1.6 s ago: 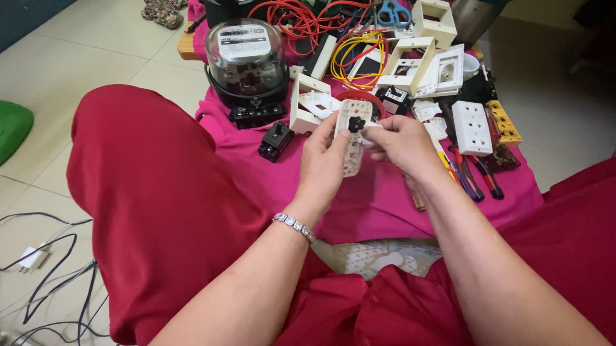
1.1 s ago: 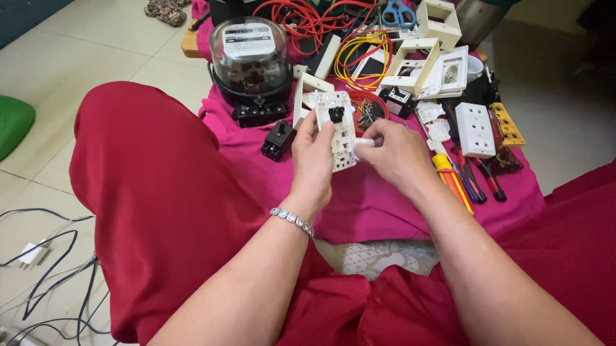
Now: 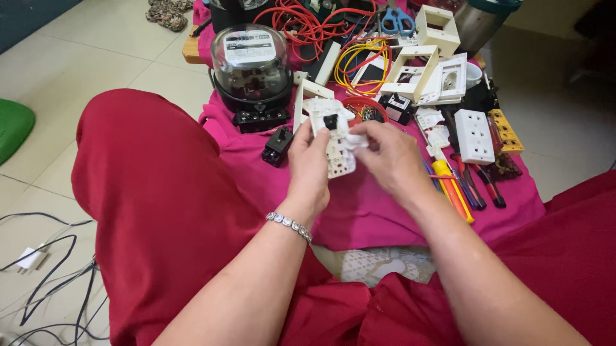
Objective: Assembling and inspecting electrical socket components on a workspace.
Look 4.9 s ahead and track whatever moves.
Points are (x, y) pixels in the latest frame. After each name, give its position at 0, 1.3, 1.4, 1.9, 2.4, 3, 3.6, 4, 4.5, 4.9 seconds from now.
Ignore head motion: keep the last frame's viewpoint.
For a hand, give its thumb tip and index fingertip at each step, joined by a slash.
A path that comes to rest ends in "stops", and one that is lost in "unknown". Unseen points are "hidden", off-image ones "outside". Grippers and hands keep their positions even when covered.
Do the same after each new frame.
white socket plate with black switch: (334, 138) (323, 129) (322, 127) (333, 127) (346, 122) (347, 120) (336, 116) (343, 115) (335, 114) (344, 116)
crumpled white tissue wad: (355, 139) (336, 160) (356, 148) (349, 139) (362, 132) (349, 153) (342, 131) (352, 133) (341, 144) (337, 116)
left hand: (327, 128)/(317, 112) (309, 118)/(300, 111) (307, 118)/(303, 109) (309, 111)/(314, 108) (331, 110)/(332, 105) (327, 118)/(332, 107) (320, 113)/(333, 107) (326, 112)/(333, 100) (319, 112)/(327, 104) (309, 110)/(347, 111)
right hand: (356, 156)/(353, 132) (342, 158)/(345, 154) (356, 152)/(360, 148) (347, 143)/(355, 136) (354, 133)/(367, 131) (348, 147)/(350, 152) (341, 137)/(343, 130) (351, 126)/(355, 131) (338, 145)/(340, 139) (337, 128)/(338, 115)

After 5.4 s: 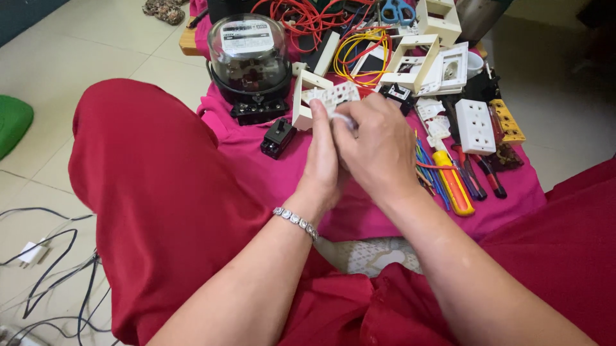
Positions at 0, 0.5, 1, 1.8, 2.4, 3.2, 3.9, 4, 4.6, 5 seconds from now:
white socket plate with black switch: (342, 104) (335, 110) (322, 119) (308, 114) (325, 136) (361, 151) (341, 163) (344, 161) (363, 151) (360, 150)
crumpled white tissue wad: (342, 118) (345, 120) (327, 140) (345, 153) (333, 136) (376, 108) (338, 144) (347, 139) (378, 116) (382, 113)
left hand: (311, 107)/(350, 115) (307, 100)/(343, 110) (282, 105)/(328, 98) (260, 94)/(313, 88) (302, 108)/(329, 111) (339, 106)/(372, 123) (313, 107)/(364, 124) (322, 108)/(366, 129) (354, 122)/(360, 118) (351, 122)/(356, 117)
right hand: (337, 125)/(338, 119) (339, 124)/(339, 118) (325, 147)/(321, 135) (347, 157)/(346, 148) (332, 134)/(334, 123) (373, 115)/(375, 110) (340, 146)/(341, 135) (345, 144)/(346, 134) (373, 122)/(376, 113) (387, 118)/(389, 111)

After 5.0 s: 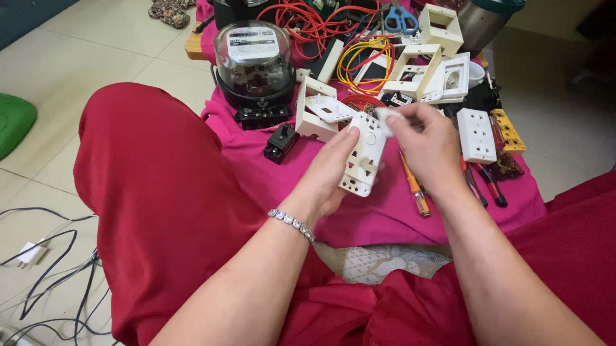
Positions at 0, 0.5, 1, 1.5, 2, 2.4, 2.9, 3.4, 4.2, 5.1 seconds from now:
white socket plate with black switch: (364, 154) (348, 144) (331, 132) (333, 128) (341, 140) (347, 150) (344, 144) (351, 143) (340, 144) (351, 162)
crumpled white tissue wad: (386, 117) (363, 130) (354, 150) (332, 142) (356, 137) (355, 138) (359, 141) (368, 134) (362, 148) (350, 128)
left hand: (355, 125)/(360, 121) (334, 117)/(344, 120) (311, 108)/(325, 110) (300, 107)/(323, 112) (308, 111)/(340, 117) (315, 114)/(352, 120) (317, 115)/(341, 117) (335, 118)/(344, 117) (333, 120)/(319, 123) (339, 121)/(357, 132)
right hand: (391, 122)/(393, 116) (363, 135)/(365, 127) (356, 148)/(355, 140) (331, 149)/(333, 136) (349, 141)/(352, 133) (349, 145)/(351, 135) (350, 147)/(354, 139) (367, 135)/(370, 132) (354, 143)/(355, 151) (349, 139)/(355, 127)

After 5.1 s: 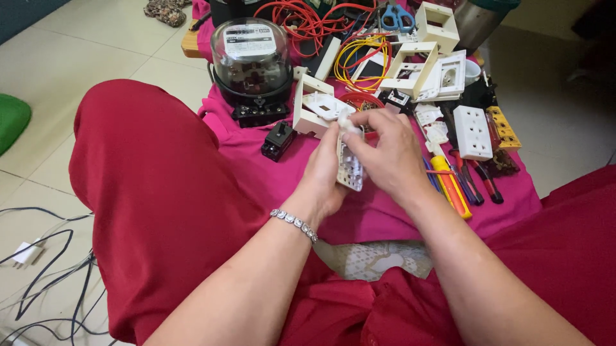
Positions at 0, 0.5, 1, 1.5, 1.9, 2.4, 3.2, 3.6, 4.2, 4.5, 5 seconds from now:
white socket plate with black switch: (348, 160) (355, 157) (359, 155) (354, 146) (350, 143) (352, 142) (336, 131) (337, 125) (333, 134) (340, 126) (373, 125)
crumpled white tissue wad: (347, 125) (362, 134) (375, 117) (367, 119) (362, 140) (368, 112) (340, 141) (342, 131) (342, 136) (344, 146) hidden
left hand: (336, 118)/(354, 129) (347, 120)/(360, 132) (343, 119)/(362, 130) (330, 109)/(351, 120) (339, 114)/(352, 122) (327, 106)/(354, 118) (305, 102)/(334, 108) (320, 101)/(334, 103) (306, 103)/(333, 108) (330, 100)/(338, 99) (375, 125)/(383, 104)
right hand: (346, 136)/(352, 124) (367, 126)/(366, 125) (380, 127)/(379, 116) (371, 129)/(374, 118) (363, 144)/(366, 137) (374, 122)/(374, 110) (343, 142)/(351, 139) (340, 141)/(344, 136) (344, 144)/(348, 140) (345, 143)/(349, 139) (351, 152)/(345, 151)

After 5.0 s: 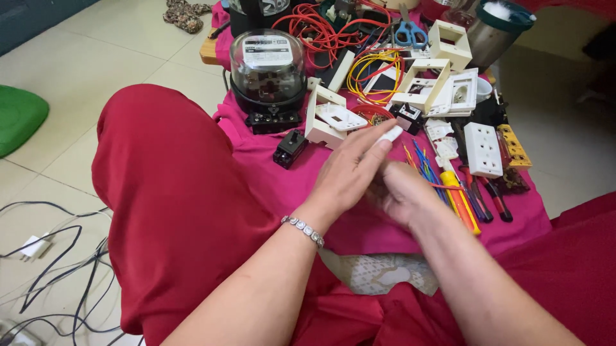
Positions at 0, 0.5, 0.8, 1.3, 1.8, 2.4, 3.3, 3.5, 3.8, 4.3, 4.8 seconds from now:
white socket plate with black switch: (385, 140) (355, 122) (362, 120) (347, 134) (348, 144) (347, 148) (345, 143) (344, 143) (353, 146) stops
crumpled white tissue wad: hidden hidden hidden (348, 152) (351, 155) (368, 148) (378, 136) (364, 149) (376, 143) (371, 153) (371, 155)
left hand: (387, 140)/(395, 120) (350, 122)/(356, 102) (360, 123)/(368, 103) (324, 111)/(346, 119) (324, 120)/(345, 128) (318, 117)/(347, 121) (315, 115)/(341, 115) (313, 116)/(341, 115) (320, 116)/(348, 117) (324, 115)/(358, 122) (324, 118)/(353, 124)
right hand: (361, 164)/(354, 163) (349, 165)/(348, 159) (352, 162)/(353, 166) (344, 154)/(345, 158) (352, 160)/(351, 148) (365, 159)/(367, 150) (380, 139)/(383, 132) (368, 151)/(370, 147) (376, 146)/(377, 143) (373, 155)/(379, 149) (375, 158)/(379, 153)

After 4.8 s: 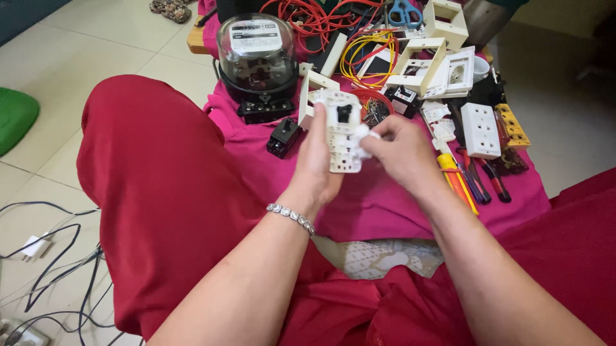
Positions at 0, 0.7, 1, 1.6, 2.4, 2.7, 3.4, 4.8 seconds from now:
white socket plate with black switch: (344, 133) (320, 123) (325, 127) (320, 125) (328, 124) stops
crumpled white tissue wad: (364, 139) (349, 148) (334, 156) (357, 148) (368, 130) (364, 140) (354, 148) (348, 159)
left hand: (313, 102)/(344, 108) (289, 100)/(313, 101) (291, 103)/(315, 104) (287, 102)/(312, 103) (294, 100)/(317, 99) (293, 99)/(315, 98) (292, 100)/(313, 99) (289, 98)/(317, 95)
right hand: (368, 142)/(372, 137) (347, 156)/(351, 143) (349, 160)/(337, 153) (356, 157)/(359, 138) (377, 128)/(381, 119) (373, 135)/(369, 122) (356, 150)/(360, 134) (343, 163)/(343, 151)

